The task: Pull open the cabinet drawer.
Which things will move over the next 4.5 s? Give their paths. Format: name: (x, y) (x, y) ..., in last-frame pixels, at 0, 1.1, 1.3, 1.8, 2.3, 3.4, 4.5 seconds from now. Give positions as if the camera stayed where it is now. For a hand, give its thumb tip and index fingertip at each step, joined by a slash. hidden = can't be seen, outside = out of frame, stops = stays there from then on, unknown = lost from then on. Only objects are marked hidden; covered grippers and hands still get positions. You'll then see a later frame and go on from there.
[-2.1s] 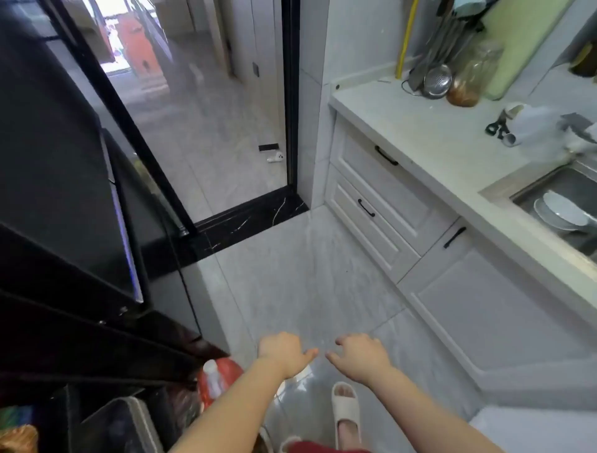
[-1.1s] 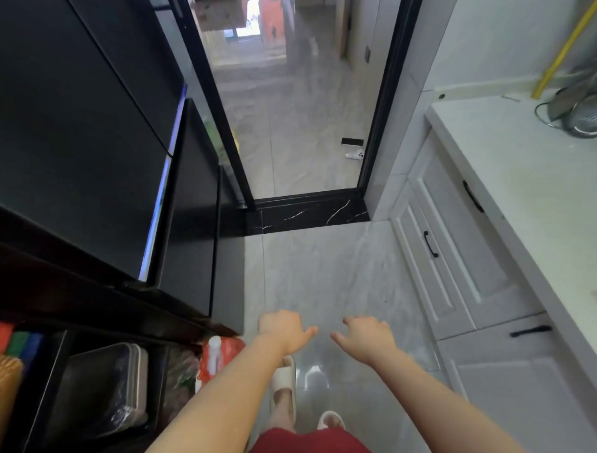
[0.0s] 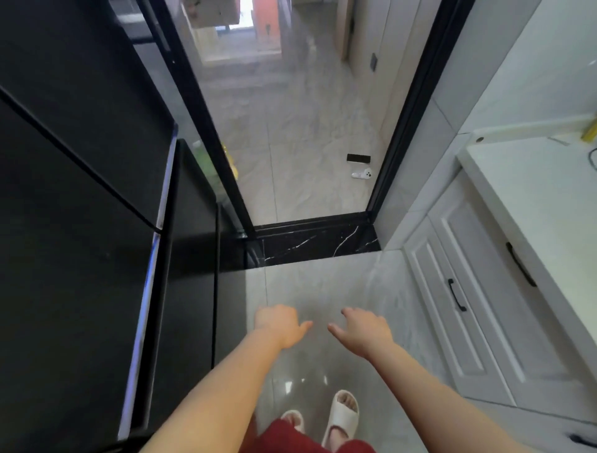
left hand: (309, 319)/(286, 326) (344, 216)/(325, 215) (364, 217)/(346, 214) (418, 229)/(396, 223) (456, 237)/(435, 227) (492, 268)/(475, 257) (489, 271)/(500, 262)
right hand: (331, 322)/(344, 316) (354, 228)/(371, 234) (373, 230)/(390, 237) (424, 246)/(438, 257) (455, 254)/(470, 268) (496, 280)/(509, 295) (493, 270)/(518, 276)

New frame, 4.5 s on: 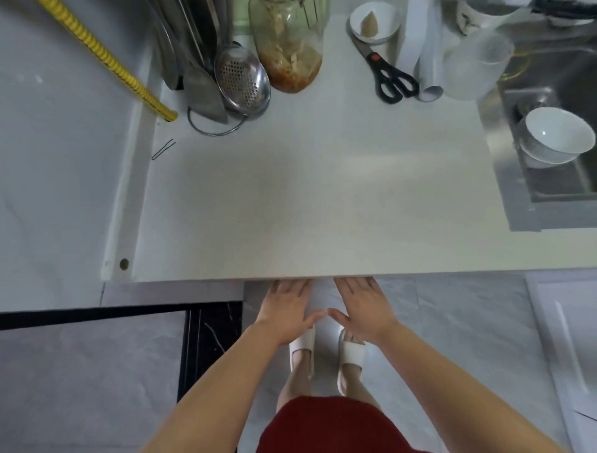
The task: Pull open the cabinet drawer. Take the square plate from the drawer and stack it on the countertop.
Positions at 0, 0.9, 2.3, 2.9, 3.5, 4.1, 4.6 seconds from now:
white drawer with wire dish rack: hidden (316, 278) (319, 350) (318, 396) (327, 401) (323, 382) (322, 388)
left hand: (325, 308)/(310, 274) (323, 307)/(309, 271) (300, 382)/(310, 365) (314, 436)/(309, 423) (396, 393)/(376, 371) (401, 446)/(394, 436) outside/(392, 448)
right hand: (326, 307)/(333, 270) (323, 307)/(333, 271) (361, 379)/(355, 369) (365, 445)/(361, 429) (445, 400)/(440, 376) (431, 452)/outside outside

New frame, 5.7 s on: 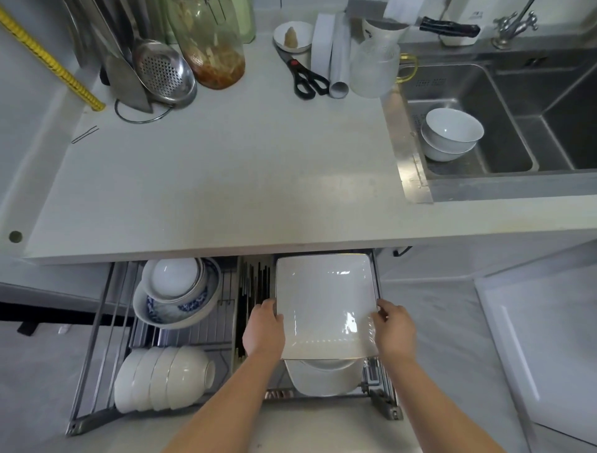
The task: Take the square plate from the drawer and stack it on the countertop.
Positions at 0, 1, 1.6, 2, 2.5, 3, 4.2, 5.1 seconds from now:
white square plate: (326, 305) (317, 334) (212, 234) (162, 174) (161, 173) (161, 172) (155, 162) (155, 162)
white square plate: hidden hidden (329, 294) (329, 294) (329, 294) (329, 294) (322, 303) (325, 316)
left hand: (275, 311)/(271, 297) (242, 341)/(250, 328) (133, 245)/(149, 239) (96, 190)/(86, 190) (102, 181)/(112, 182) (107, 186)/(112, 179) (289, 321)/(279, 287) (270, 321)/(268, 299)
right hand: (378, 315)/(375, 303) (382, 336)/(380, 318) (289, 241)/(284, 245) (232, 182)/(232, 186) (220, 178)/(214, 183) (213, 180)/(216, 171) (373, 318)/(374, 298) (378, 318)/(375, 307)

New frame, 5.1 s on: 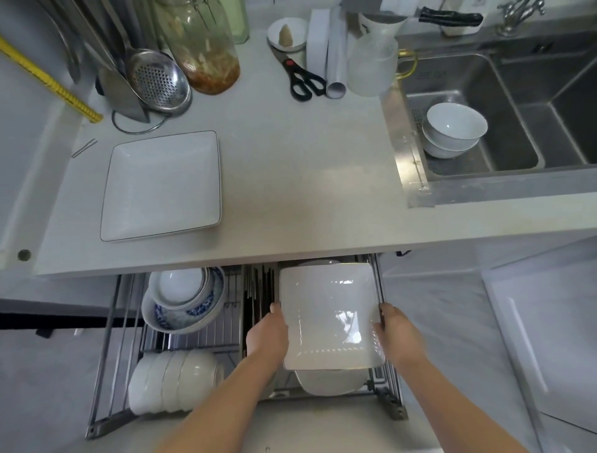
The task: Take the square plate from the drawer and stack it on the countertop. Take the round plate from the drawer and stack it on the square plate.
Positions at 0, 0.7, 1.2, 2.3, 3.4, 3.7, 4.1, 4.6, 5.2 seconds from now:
white square plate: (330, 316) (292, 308) (205, 218) (177, 189) (153, 187) stops
white round plate: (329, 311) (329, 311) (329, 311) (329, 311) (329, 311) (329, 311) (330, 324) stops
left hand: (275, 326)/(273, 304) (217, 347)/(211, 309) (75, 243)/(80, 208) (97, 189)/(102, 195) (217, 323)/(204, 305) (285, 339)/(272, 315) (301, 339)/(290, 318) (292, 327)/(286, 306) (281, 324)/(283, 303)
right hand: (381, 321)/(378, 310) (347, 334)/(342, 324) (244, 225)/(235, 220) (217, 183)/(218, 187) (297, 305)/(300, 288) (356, 343)/(358, 320) (368, 345)/(373, 324) (371, 331)/(372, 313) (377, 332)/(371, 315)

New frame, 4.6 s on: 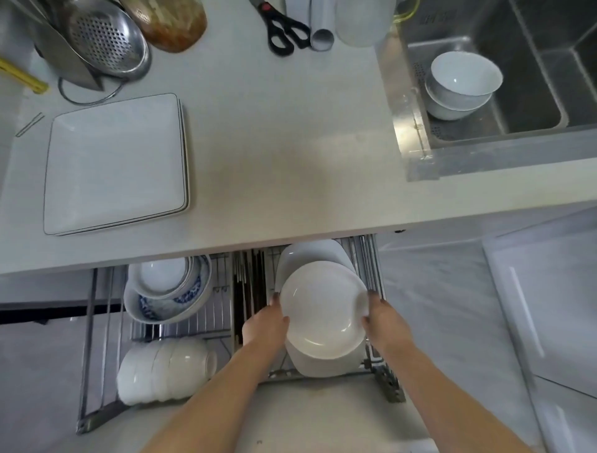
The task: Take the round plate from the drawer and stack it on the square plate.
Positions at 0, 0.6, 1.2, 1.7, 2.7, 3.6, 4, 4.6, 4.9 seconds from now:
white round plate: (324, 309) (321, 307) (279, 318) (141, 208) (116, 160) (106, 159) (93, 173) stops
white round plate: hidden hidden (324, 289) (324, 289) (324, 289) (324, 289) (324, 289) (324, 289) (322, 306)
left hand: (283, 314)/(276, 291) (270, 312)/(272, 289) (203, 350)/(206, 306) (12, 251)/(8, 193) (37, 174)/(53, 157) (44, 167)/(41, 163) (125, 242)/(134, 223) (292, 331)/(284, 311) (288, 322)/(277, 298)
right hand: (367, 314)/(368, 294) (373, 316)/(367, 299) (344, 332)/(333, 297) (200, 204)/(185, 160) (162, 150)/(171, 140) (165, 156)/(178, 143) (210, 225)/(216, 195) (359, 332)/(362, 307) (364, 326)/(365, 307)

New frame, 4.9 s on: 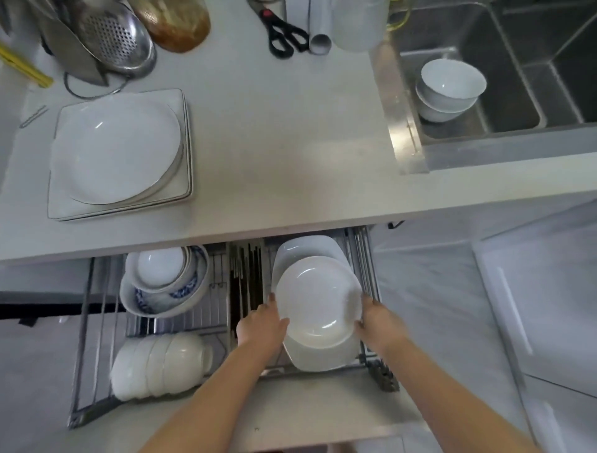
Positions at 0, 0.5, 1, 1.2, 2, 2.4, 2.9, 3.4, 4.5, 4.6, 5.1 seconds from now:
white round plate: (318, 301) (318, 304) (305, 297) (284, 285) (109, 135) (124, 140) (131, 154) (112, 142) (106, 144) stops
white round plate: hidden hidden hidden (315, 337) (315, 337) (315, 337) (315, 337) (315, 337) (315, 337) (317, 302) (313, 293)
left hand: (285, 314)/(274, 290) (272, 310)/(269, 288) (246, 307)/(243, 277) (206, 303)/(204, 264) outside (4, 130)/(16, 123) (25, 144)/(35, 132) (12, 154)/(16, 149) (287, 311)/(275, 303) (285, 311)/(274, 299) (272, 310)/(269, 280)
right hand: (359, 317)/(361, 299) (364, 300)/(364, 284) (353, 307)/(357, 281) (337, 298)/(336, 262) (142, 112)/(155, 95) (152, 118)/(163, 107) (164, 136)/(174, 132) (154, 135)/(173, 137) (349, 319)/(354, 300) (357, 318)/(359, 297) (359, 307)/(361, 287)

